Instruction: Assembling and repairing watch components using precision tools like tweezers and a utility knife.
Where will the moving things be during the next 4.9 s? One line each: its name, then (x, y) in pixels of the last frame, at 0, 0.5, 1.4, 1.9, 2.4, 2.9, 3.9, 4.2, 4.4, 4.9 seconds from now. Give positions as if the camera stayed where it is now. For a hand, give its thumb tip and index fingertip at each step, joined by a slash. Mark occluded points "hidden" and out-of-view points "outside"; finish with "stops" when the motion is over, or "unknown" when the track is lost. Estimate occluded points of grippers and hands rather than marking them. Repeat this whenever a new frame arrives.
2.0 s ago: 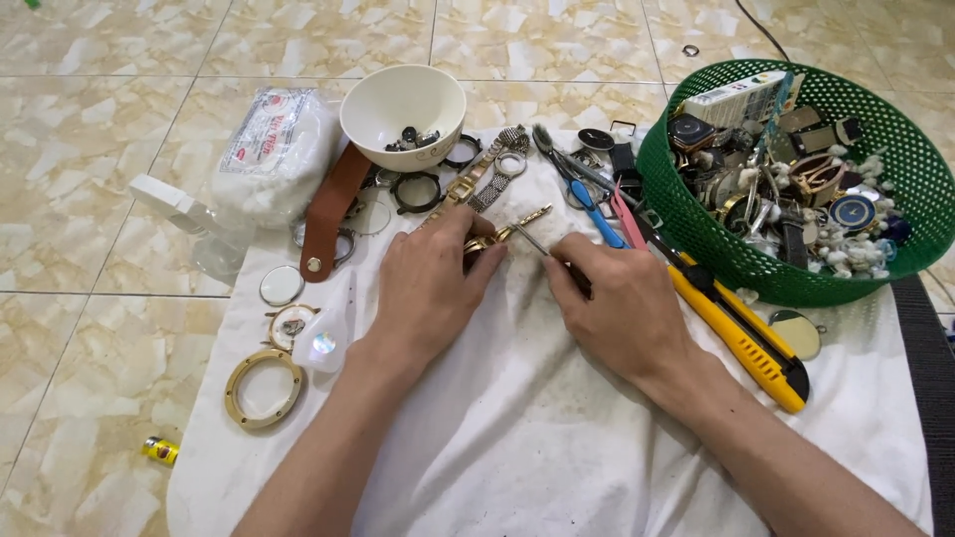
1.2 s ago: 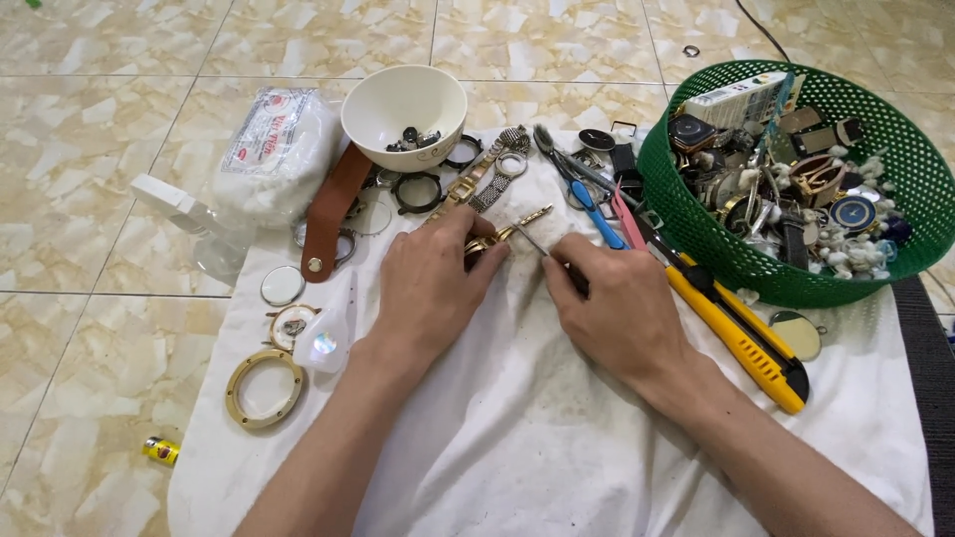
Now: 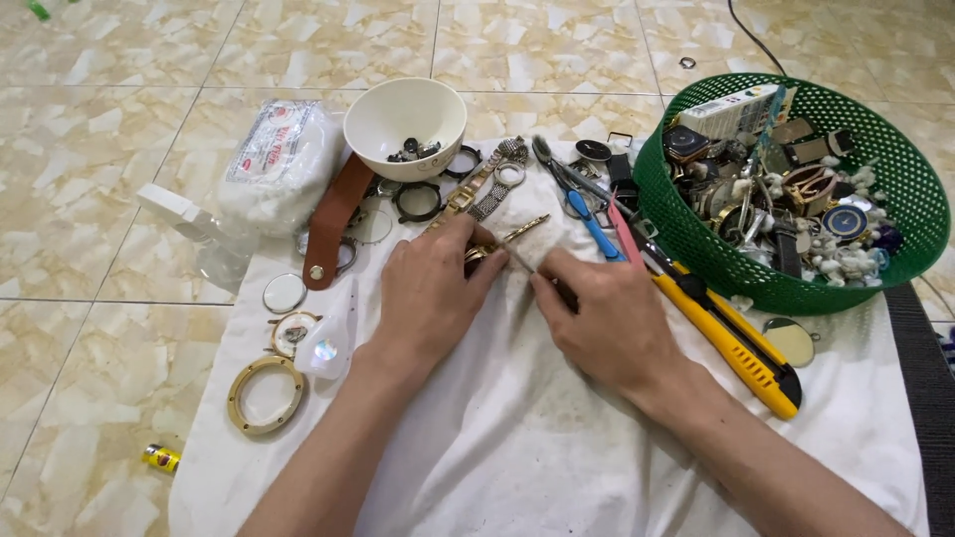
left hand: (499, 256)/(485, 246) (499, 257)/(485, 246) (498, 254)/(502, 236) (499, 255)/(492, 243) (500, 254)/(489, 248) stops

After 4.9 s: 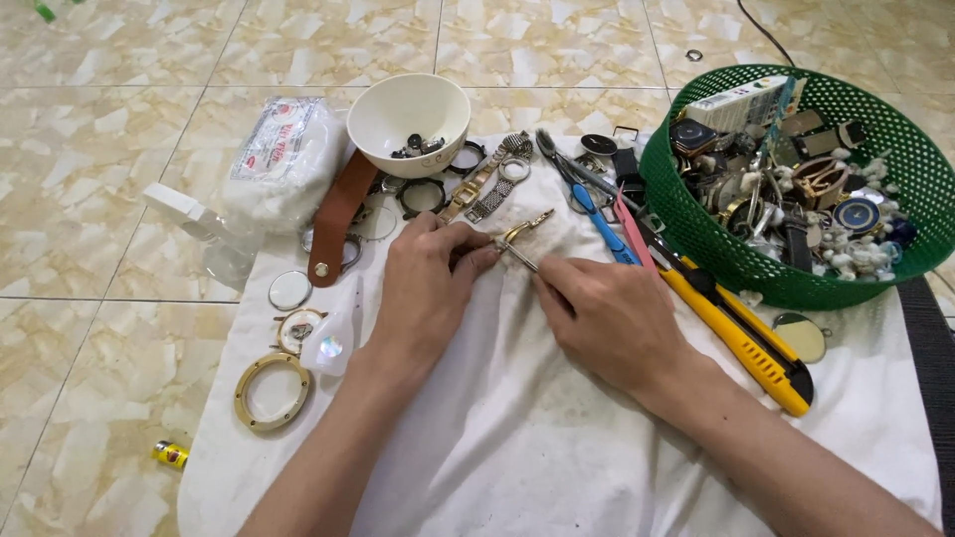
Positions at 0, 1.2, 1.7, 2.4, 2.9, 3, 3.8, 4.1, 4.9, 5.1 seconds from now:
metal tweezers: (531, 267) (543, 264) (542, 263) (538, 267) (538, 266) (537, 266) (537, 263) (540, 262) (542, 258) (556, 247)
right hand: (540, 277)/(537, 286) (553, 274)/(555, 285) (550, 275)/(551, 283) (545, 278)/(548, 285) (548, 279)/(549, 286) (542, 277)/(546, 283) (543, 267)/(549, 278) (543, 269)/(546, 279) (547, 265)/(550, 274) (557, 253)/(564, 260)

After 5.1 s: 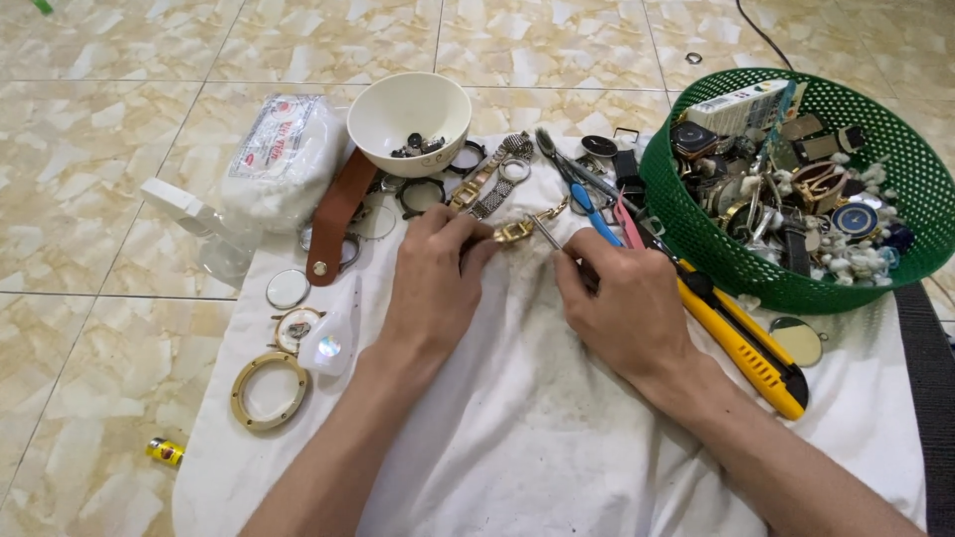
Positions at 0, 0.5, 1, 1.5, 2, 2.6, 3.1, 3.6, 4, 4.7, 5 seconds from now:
metal tweezers: (558, 248) (544, 261) (535, 265) (509, 267) (527, 262) (532, 263) (551, 260) (544, 262) (548, 263) (544, 262) (549, 255)
left hand: (494, 241)/(494, 236) (492, 243)/(490, 235) (477, 254)/(476, 249) (463, 259)/(465, 254) (466, 261)/(468, 252) (493, 251)/(486, 240) (494, 245)/(489, 238) (495, 245)/(489, 240) (501, 243)/(510, 232) (500, 243)/(510, 229) (501, 241)/(501, 229)
right hand: (559, 254)/(566, 261) (544, 265)/(546, 273) (540, 267)/(539, 280) (523, 279)/(529, 294) (530, 275)/(542, 284) (534, 269)/(540, 280) (553, 269)/(562, 273) (547, 271)/(550, 282) (554, 268)/(555, 276) (546, 270)/(548, 276) (555, 264)/(557, 274)

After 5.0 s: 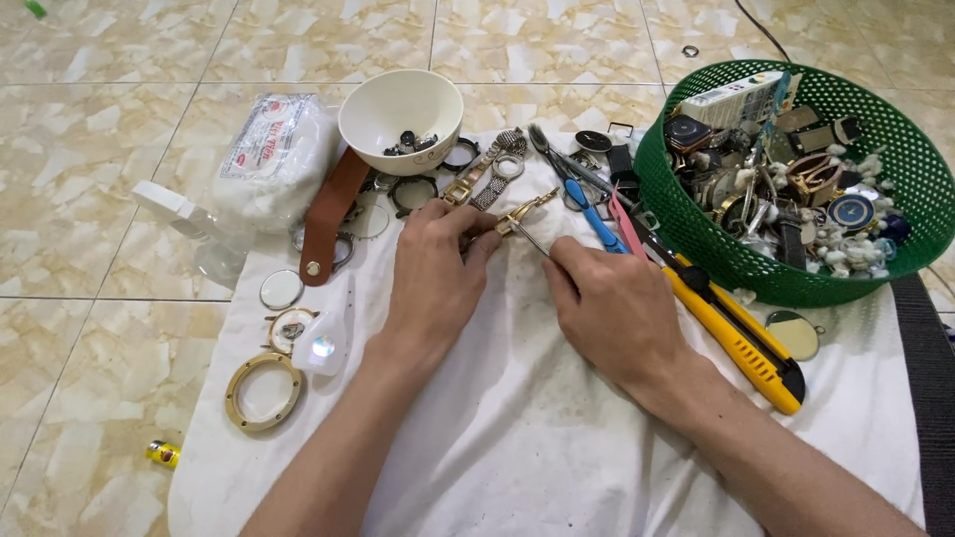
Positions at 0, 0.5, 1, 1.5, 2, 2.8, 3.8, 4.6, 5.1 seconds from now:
gold bracelet watch: (506, 222) (507, 215) (508, 213) (512, 208) (514, 205) (508, 209) (509, 212) (524, 205) (519, 205)
metal tweezers: (543, 252) (537, 252) (531, 255) (534, 250) (535, 246) (540, 235) (547, 224) (546, 238) (541, 236)
left hand: (494, 238)/(495, 227) (491, 227)/(495, 223) (486, 220)/(488, 229) (487, 222)/(490, 223) (485, 221)/(490, 225) (508, 222)/(494, 219) (503, 226)/(503, 220) (502, 226)/(518, 205) (501, 224)/(514, 206)
right hand: (548, 260)/(551, 271) (546, 259)/(555, 276) (538, 265)/(549, 277) (538, 254)/(539, 269) (537, 250)/(540, 267) (543, 240)/(546, 254) (555, 235)/(565, 245) (550, 243)/(554, 248) (547, 243)/(549, 251)

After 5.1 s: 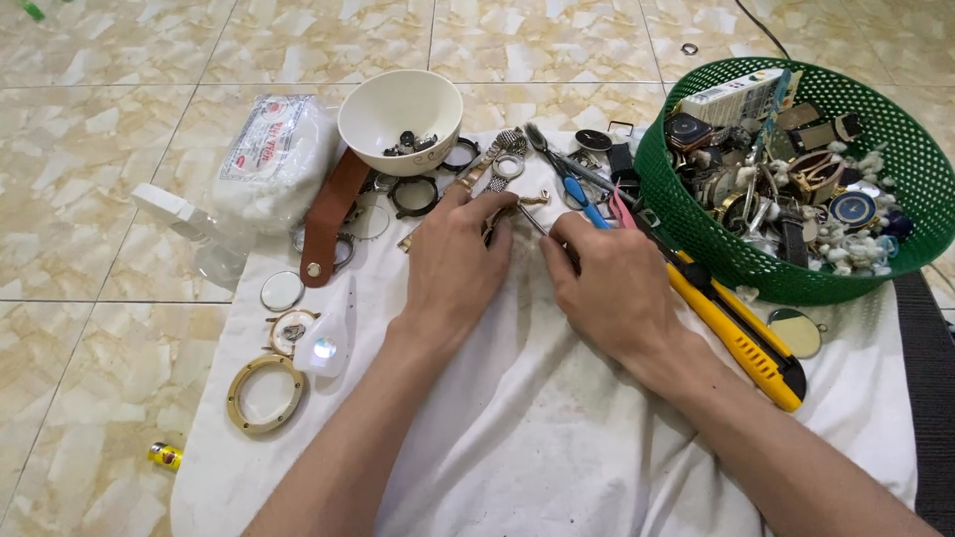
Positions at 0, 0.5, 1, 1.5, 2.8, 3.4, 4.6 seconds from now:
left hand: (503, 221)/(516, 202) (504, 223)/(499, 219) (505, 224)/(497, 222) (505, 226)/(499, 225) (505, 226)/(493, 226) (505, 227)/(492, 223) (504, 220)/(505, 211)

